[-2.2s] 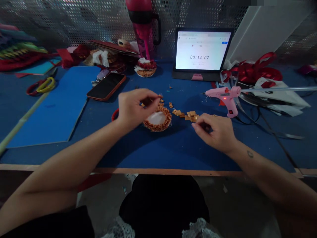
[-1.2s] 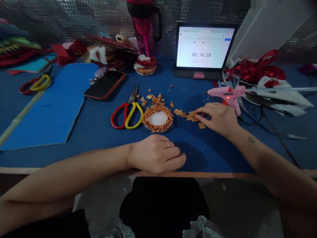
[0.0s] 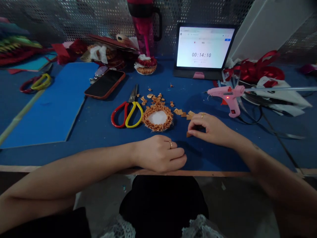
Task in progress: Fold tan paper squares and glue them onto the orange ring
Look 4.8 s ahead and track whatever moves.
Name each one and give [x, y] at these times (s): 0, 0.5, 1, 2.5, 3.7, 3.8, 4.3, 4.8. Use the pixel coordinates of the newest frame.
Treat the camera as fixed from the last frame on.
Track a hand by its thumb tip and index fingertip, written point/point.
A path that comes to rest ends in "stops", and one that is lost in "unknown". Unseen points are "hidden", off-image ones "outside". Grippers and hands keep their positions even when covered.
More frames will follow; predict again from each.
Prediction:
pink hot glue gun: [228, 95] [228, 95] [228, 95] [219, 124] [222, 124] [221, 125] [217, 127] [212, 122]
left hand: [181, 162]/[183, 158] [183, 156]/[188, 144] stops
right hand: [191, 131]/[191, 133] [188, 132]/[188, 131] [239, 107]/[244, 106] [221, 138]/[210, 127] [225, 139]/[212, 128] [226, 139]/[212, 129] [223, 142]/[206, 130] [219, 134]/[217, 127]

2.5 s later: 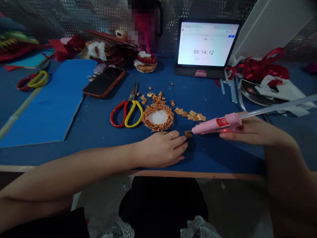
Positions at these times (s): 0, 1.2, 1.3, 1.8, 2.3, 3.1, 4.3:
pink hot glue gun: [222, 124] [225, 125] [225, 126] [220, 129] [216, 123] [225, 92] [226, 93]
right hand: [224, 139]/[212, 128] [228, 140]/[214, 129] [228, 141]/[214, 129] [226, 144]/[208, 131] [222, 136]/[220, 128] [218, 100]/[219, 103] [195, 139]/[193, 136]

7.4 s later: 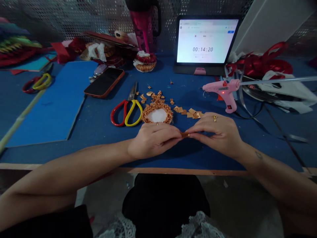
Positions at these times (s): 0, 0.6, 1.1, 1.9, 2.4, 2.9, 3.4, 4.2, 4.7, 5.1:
left hand: [181, 139]/[181, 137] [180, 140]/[183, 139] [177, 139]/[185, 138] [179, 140]/[185, 136] [179, 140]/[184, 136] [180, 140]/[184, 140] [178, 141]/[183, 141] [177, 138]/[181, 129] [177, 139]/[187, 129] [174, 137]/[189, 124]
right hand: [190, 135]/[187, 133] [191, 137]/[188, 136] [190, 139]/[187, 139] [190, 140]/[188, 140] [190, 141]/[187, 140] [190, 141]/[188, 141] [190, 141]/[187, 142] [188, 140]/[185, 139] [187, 141]/[184, 140] [185, 139]/[183, 139]

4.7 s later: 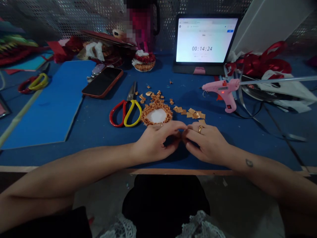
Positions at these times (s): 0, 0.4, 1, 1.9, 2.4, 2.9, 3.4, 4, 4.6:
tan paper square: [181, 134] [180, 134] [182, 133] hidden hidden hidden hidden [183, 135] [157, 94]
left hand: [176, 139]/[187, 129] [174, 138]/[189, 124] [177, 136]/[181, 134] [176, 142]/[172, 147] [176, 142]/[174, 146] [177, 138]/[179, 140] [177, 144]/[173, 150] [178, 138]/[181, 137] [157, 94]/[155, 95]
right hand: [187, 141]/[184, 140] [185, 139]/[183, 139] [188, 137]/[184, 134] [185, 144]/[183, 146] [185, 143]/[184, 144] [186, 139]/[186, 141] [185, 144]/[184, 147] [188, 139]/[186, 138] [197, 123]/[196, 123]

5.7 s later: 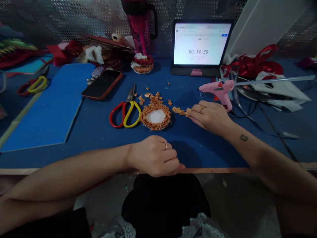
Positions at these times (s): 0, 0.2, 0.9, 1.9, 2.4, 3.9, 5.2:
pink hot glue gun: [219, 89] [219, 89] [219, 89] [219, 89] [222, 114] [218, 122] [216, 124]
tan paper square: [189, 112] [190, 114] [186, 134] stops
left hand: [183, 166]/[167, 163] [182, 165]/[167, 162] [182, 155]/[187, 143] stops
right hand: [191, 116]/[191, 117] [193, 115]/[191, 114] [188, 131]/[189, 132] [214, 99]/[215, 101] [222, 121]/[226, 117] [221, 134]/[233, 133] [221, 134]/[235, 135]

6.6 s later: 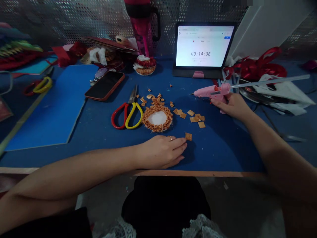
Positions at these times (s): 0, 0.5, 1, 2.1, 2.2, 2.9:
left hand: [183, 158]/[188, 146] [184, 157]/[188, 146] [183, 157]/[187, 146] [182, 145]/[183, 142] [181, 145]/[183, 143] [180, 142]/[183, 141]
right hand: [211, 102]/[215, 103] [207, 137]/[208, 132] [195, 141]/[192, 139] [200, 145]/[198, 147] [201, 147]/[198, 149] [195, 141]/[194, 137]

